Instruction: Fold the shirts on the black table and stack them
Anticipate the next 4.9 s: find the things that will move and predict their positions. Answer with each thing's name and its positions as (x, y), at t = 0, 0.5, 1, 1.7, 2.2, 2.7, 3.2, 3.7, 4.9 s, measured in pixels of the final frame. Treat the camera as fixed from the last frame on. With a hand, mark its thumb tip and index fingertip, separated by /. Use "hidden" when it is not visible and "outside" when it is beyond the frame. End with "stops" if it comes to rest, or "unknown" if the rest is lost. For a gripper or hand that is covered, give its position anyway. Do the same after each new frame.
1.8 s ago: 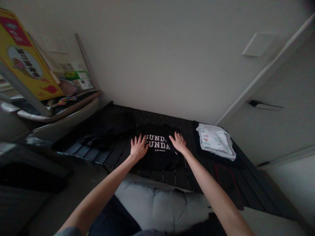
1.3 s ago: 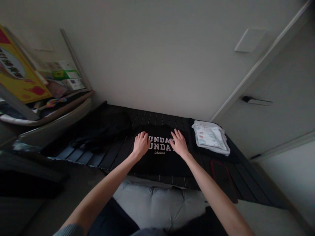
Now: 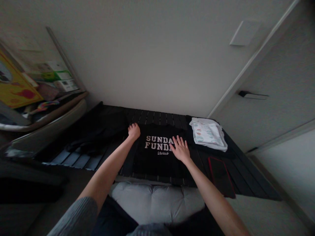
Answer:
black Sunday Funday T-shirt: (159, 149) (160, 150) (169, 151) (168, 153) (160, 155) (158, 152) (157, 152) (157, 158) (179, 135)
left hand: (138, 130)/(136, 125) (152, 123)/(150, 121) (164, 140)/(164, 133) (162, 160)/(160, 145) (157, 153)/(154, 141) (150, 176)/(153, 163) (146, 183)/(152, 166) (148, 179)/(152, 176) (150, 144)/(147, 134)

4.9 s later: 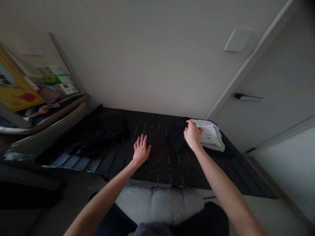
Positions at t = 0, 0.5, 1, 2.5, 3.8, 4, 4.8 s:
black Sunday Funday T-shirt: (178, 136) (213, 138) stops
black T-shirt with small logo: (101, 130) (101, 130) (101, 130) (143, 146) (157, 163) (160, 159) (160, 162)
left hand: (150, 146)/(147, 136) (144, 143)/(142, 134) (114, 134)/(116, 133) (120, 140)/(116, 134) (151, 179)/(152, 181) (166, 182)/(165, 182) (155, 137)/(152, 133)
right hand: (189, 128)/(187, 123) (198, 132)/(201, 129) (179, 142)/(180, 140) (180, 140)/(177, 137) (176, 118)/(173, 114) (163, 108)/(165, 99) (158, 131)/(162, 127)

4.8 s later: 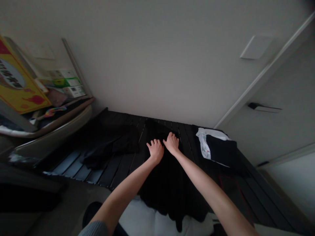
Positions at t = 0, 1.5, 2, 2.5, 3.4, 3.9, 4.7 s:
black T-shirt with small logo: (166, 174) (172, 161) (173, 160) (165, 157) (167, 157) (173, 162) (170, 165)
left hand: (162, 146)/(159, 142) (172, 132)/(168, 127) (151, 117)/(153, 118) (142, 118)/(138, 115) (140, 168)/(145, 160) (153, 181)/(162, 168) (140, 191)/(145, 190)
right hand: (165, 140)/(169, 135) (186, 125)/(186, 124) (198, 125)/(199, 125) (193, 120)/(202, 115) (200, 176)/(198, 167) (212, 179)/(206, 168) (187, 179)/(187, 174)

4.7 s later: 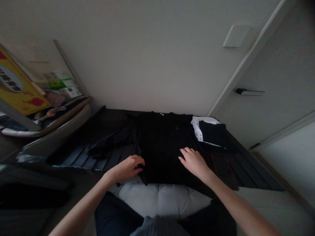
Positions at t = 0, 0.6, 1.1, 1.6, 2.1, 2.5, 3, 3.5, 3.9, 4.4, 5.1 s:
black T-shirt with small logo: (166, 147) (173, 149) (177, 148) (177, 149) (182, 152) (179, 155) (177, 156) (170, 153) (167, 151) (165, 149) (159, 150)
left hand: (141, 169)/(145, 168) (145, 139)/(146, 139) (149, 124)/(144, 120) (147, 112)/(143, 104) (174, 123)/(176, 111) (166, 128)/(166, 123) (158, 124)/(153, 120) (152, 123)/(147, 119) stops
right hand: (182, 157)/(182, 154) (157, 169)/(157, 171) (168, 160)/(171, 166) (167, 171)/(167, 171) (167, 177)/(166, 175) (169, 189)/(162, 173) (173, 178)/(169, 173) (181, 129)/(179, 122) (181, 121)/(179, 118) (180, 114)/(182, 116) (154, 120)/(158, 116)

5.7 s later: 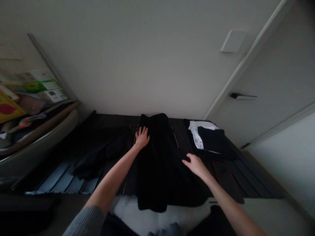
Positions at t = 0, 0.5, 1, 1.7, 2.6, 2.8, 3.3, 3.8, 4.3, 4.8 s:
black T-shirt with small logo: (160, 164) (157, 160) (158, 163) (164, 165) (159, 151) (163, 153) (216, 129) (214, 141) stops
plain black shirt: (101, 152) (101, 152) (101, 152) (101, 152) (101, 152) (101, 152) (101, 152) (101, 152) (109, 155) (153, 160)
left hand: (149, 136)/(148, 128) (152, 194)/(156, 176) (138, 198)/(155, 191) (145, 167)/(150, 164) (153, 153)/(150, 144) (160, 160)/(156, 149) (152, 158)/(151, 145) (130, 150)/(125, 142) (134, 151)/(135, 151) (167, 166)/(165, 151)
right hand: (184, 159)/(184, 157) (168, 215)/(165, 194) (191, 202)/(176, 198) (196, 167)/(181, 165) (169, 144)/(169, 136) (174, 140)/(170, 131) (226, 114)/(228, 106) (199, 136)/(204, 131) (185, 144)/(187, 134) (180, 156)/(173, 149)

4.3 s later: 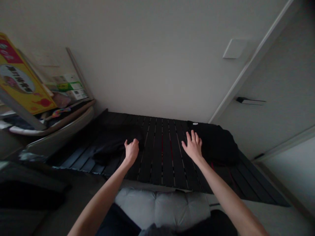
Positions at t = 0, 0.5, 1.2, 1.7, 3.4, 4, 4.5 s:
plain black shirt: (116, 144) (152, 150) (152, 166) (159, 161) (149, 155) (151, 148) (151, 148)
left hand: (137, 143)/(139, 144) (165, 158)/(164, 145) (146, 156)/(149, 148) (140, 153)/(137, 143) (121, 121)/(117, 117) (141, 118)/(145, 115) (135, 125)/(138, 123)
right hand: (184, 142)/(187, 133) (178, 151)/(172, 145) (157, 149)/(153, 147) (184, 132)/(190, 130) (191, 124)/(198, 124) (169, 121)/(168, 122) (169, 128)/(169, 128)

